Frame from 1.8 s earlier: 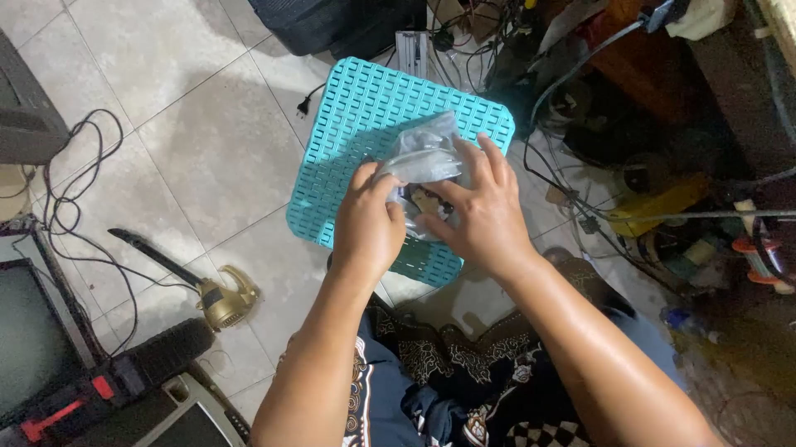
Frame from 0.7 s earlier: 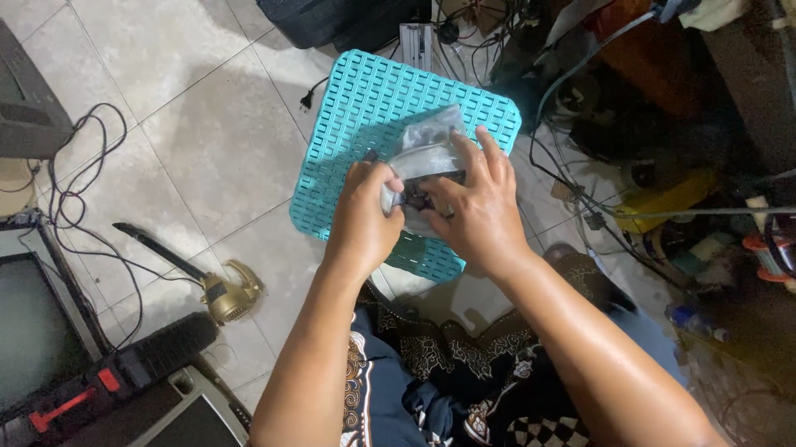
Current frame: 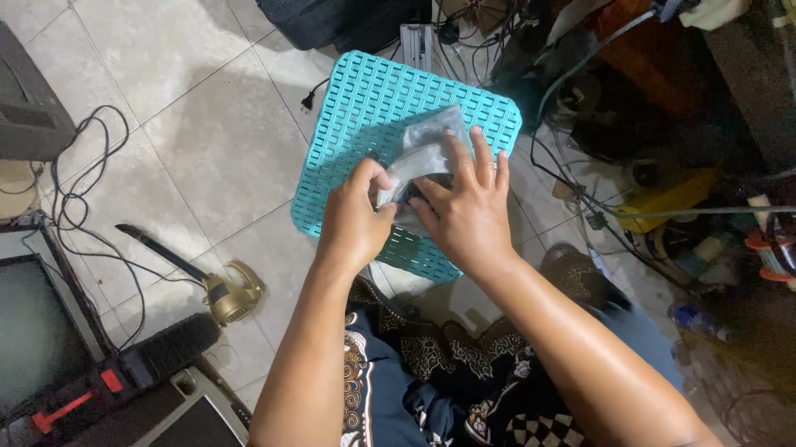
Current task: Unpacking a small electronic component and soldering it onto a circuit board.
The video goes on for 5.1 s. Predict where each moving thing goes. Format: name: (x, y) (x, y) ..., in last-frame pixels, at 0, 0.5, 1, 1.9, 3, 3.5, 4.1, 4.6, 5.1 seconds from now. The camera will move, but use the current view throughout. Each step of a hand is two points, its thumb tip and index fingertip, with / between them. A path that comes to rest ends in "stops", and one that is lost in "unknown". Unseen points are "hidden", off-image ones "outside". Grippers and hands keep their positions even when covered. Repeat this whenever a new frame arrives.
clear plastic bag of components: (422, 161) (419, 163) (424, 168) (437, 167) (437, 167) (437, 167) (437, 167) (437, 174) (433, 179)
left hand: (390, 209)/(388, 188) (389, 208)/(386, 182) (399, 211)/(395, 182) (429, 179)/(427, 177) (423, 174)/(422, 175) (421, 174)/(420, 178) (420, 174)/(418, 178) (428, 210)/(418, 193) (399, 196)/(386, 180)
right hand: (415, 202)/(420, 185) (414, 206)/(420, 192) (423, 208)/(431, 201) (439, 192)/(445, 185) (438, 188)/(442, 181) (438, 188)/(442, 180) (435, 189)/(442, 180) (440, 212)/(450, 177) (452, 185)/(458, 165)

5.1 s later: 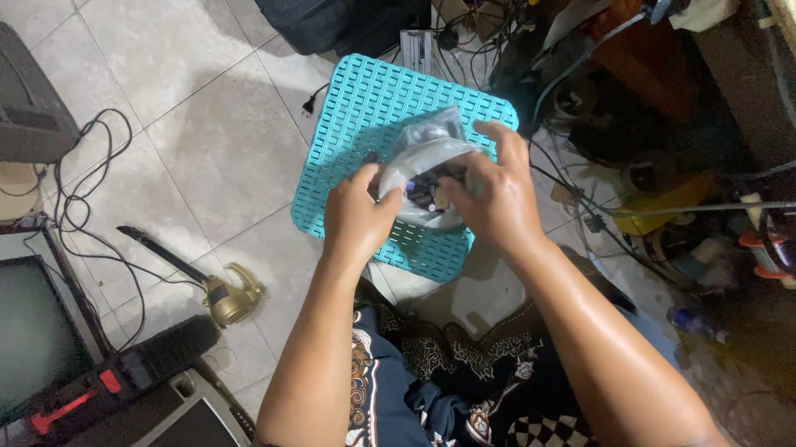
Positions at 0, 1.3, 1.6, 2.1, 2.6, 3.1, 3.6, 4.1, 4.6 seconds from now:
clear plastic bag of components: (429, 176) (427, 160) (424, 158) (423, 161) (424, 162) (435, 185) stops
left hand: (395, 193)/(383, 178) (404, 161)/(401, 149) (400, 169)/(400, 158) (404, 172)/(406, 138) (403, 168)/(399, 122) (432, 182)/(427, 161) (437, 179)/(443, 159) (437, 170)/(433, 146) (435, 170)/(434, 147)
right hand: (447, 182)/(454, 163) (431, 175)/(445, 162) (429, 167)/(433, 165) (425, 171)/(437, 166) (423, 175)/(436, 166) (442, 177)/(445, 169) (446, 170)/(444, 164) (449, 171)/(440, 153) (447, 175)/(441, 155)

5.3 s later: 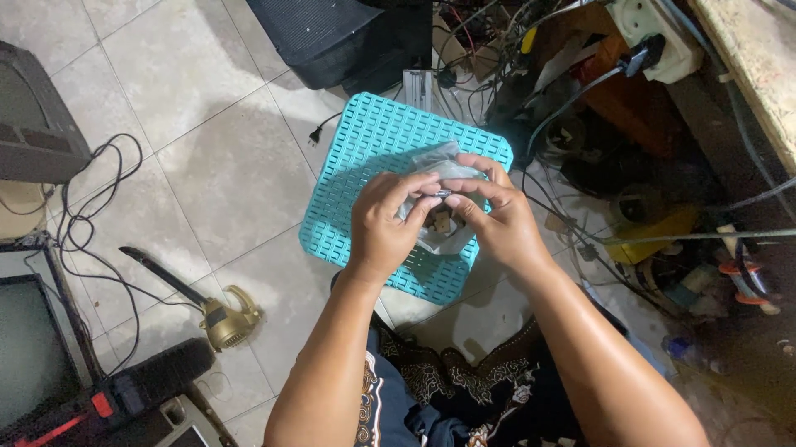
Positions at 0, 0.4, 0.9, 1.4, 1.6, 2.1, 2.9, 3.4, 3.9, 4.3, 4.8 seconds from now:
clear plastic bag of components: (444, 211) (444, 211) (444, 211) (444, 211) (444, 211) (444, 211) (444, 211) (444, 211) (437, 194) (438, 186) (442, 188)
left hand: (436, 197)/(437, 180) (436, 197)/(436, 179) (437, 197)/(433, 172) (436, 198)/(431, 173) (435, 199)/(432, 175) (428, 198)/(433, 179) (431, 204)/(428, 175) (433, 199)/(422, 167) (412, 179)/(406, 167) (413, 164)/(413, 161) (415, 167)/(422, 166)
right hand: (446, 201)/(443, 183) (445, 202)/(445, 181) (445, 201)/(445, 186) (445, 201)/(445, 188) (444, 202)/(443, 189) (442, 207)/(445, 185) (448, 204)/(449, 194) (449, 211)/(454, 195) (437, 212)/(454, 171) (437, 198)/(452, 185) (446, 201)/(458, 191)

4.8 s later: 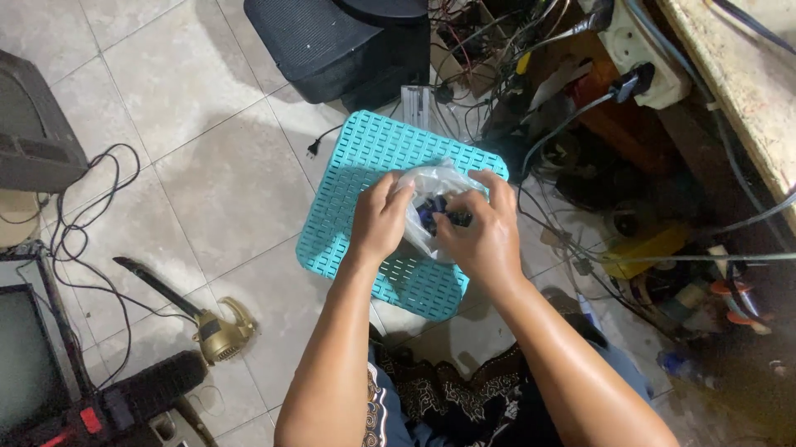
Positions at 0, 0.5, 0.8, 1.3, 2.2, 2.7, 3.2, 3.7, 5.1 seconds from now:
clear plastic bag of components: (437, 210) (437, 208) (436, 210) (452, 210) (475, 233) stops
small dark capacitor: hidden hidden hidden hidden (475, 226) (467, 218) stops
left hand: (411, 186)/(418, 184) (411, 191)/(426, 172) (411, 191)/(427, 170) (418, 199)/(428, 171) (466, 227)/(461, 220) (462, 222)/(459, 215) (456, 211)/(461, 205) (457, 211)/(460, 205) (450, 208)/(459, 203)
right hand: (442, 219)/(453, 209) (432, 220)/(445, 215) (430, 223)/(441, 211) (434, 231)/(437, 218) (466, 234)/(494, 189) (458, 234)/(478, 205) (468, 227)/(482, 201) stops

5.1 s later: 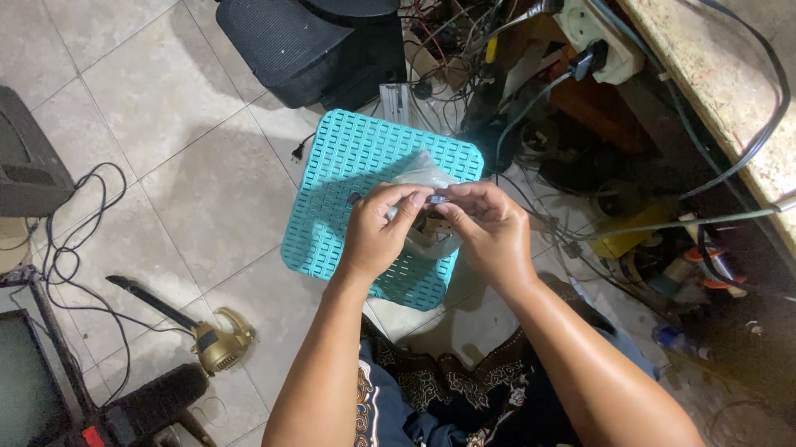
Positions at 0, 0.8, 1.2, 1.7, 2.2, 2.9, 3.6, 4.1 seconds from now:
clear plastic bag of components: (428, 214) (428, 214) (428, 214) (423, 205) (413, 199) (417, 201) (411, 202) (421, 211)
left hand: (420, 195)/(429, 190) (427, 202)/(429, 191) (416, 194)/(415, 186) (400, 205)/(391, 187) (404, 192)/(397, 170) (400, 187)/(405, 167) (401, 187)/(403, 169) (417, 208)/(409, 191)
right hand: (439, 210)/(450, 188) (437, 209)/(448, 187) (465, 187)/(483, 173) (433, 216)/(444, 186) (422, 212)/(422, 195) (430, 209)/(433, 196) (419, 199)/(421, 195) (433, 199)/(429, 198)

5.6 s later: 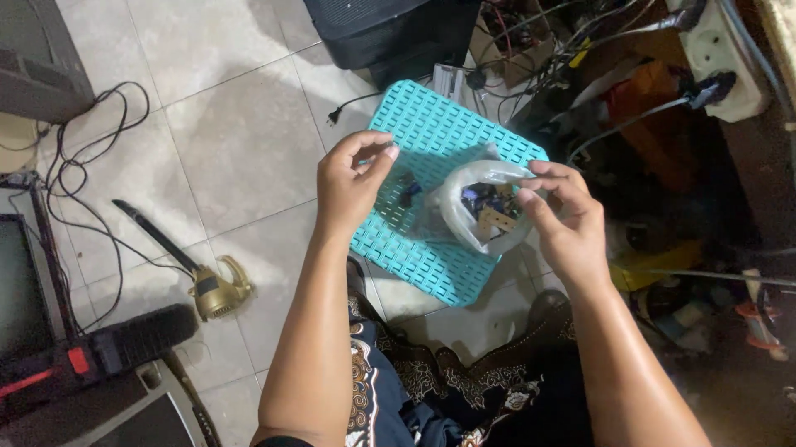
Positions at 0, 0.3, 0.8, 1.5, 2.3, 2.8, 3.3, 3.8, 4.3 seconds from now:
left hand: (399, 150)/(392, 139) (410, 161)/(398, 147) (673, 443)/(706, 431) outside outside outside outside outside (379, 199)/(379, 149)
right hand: (521, 195)/(522, 184) (553, 195)/(563, 182) outside outside outside outside outside outside outside

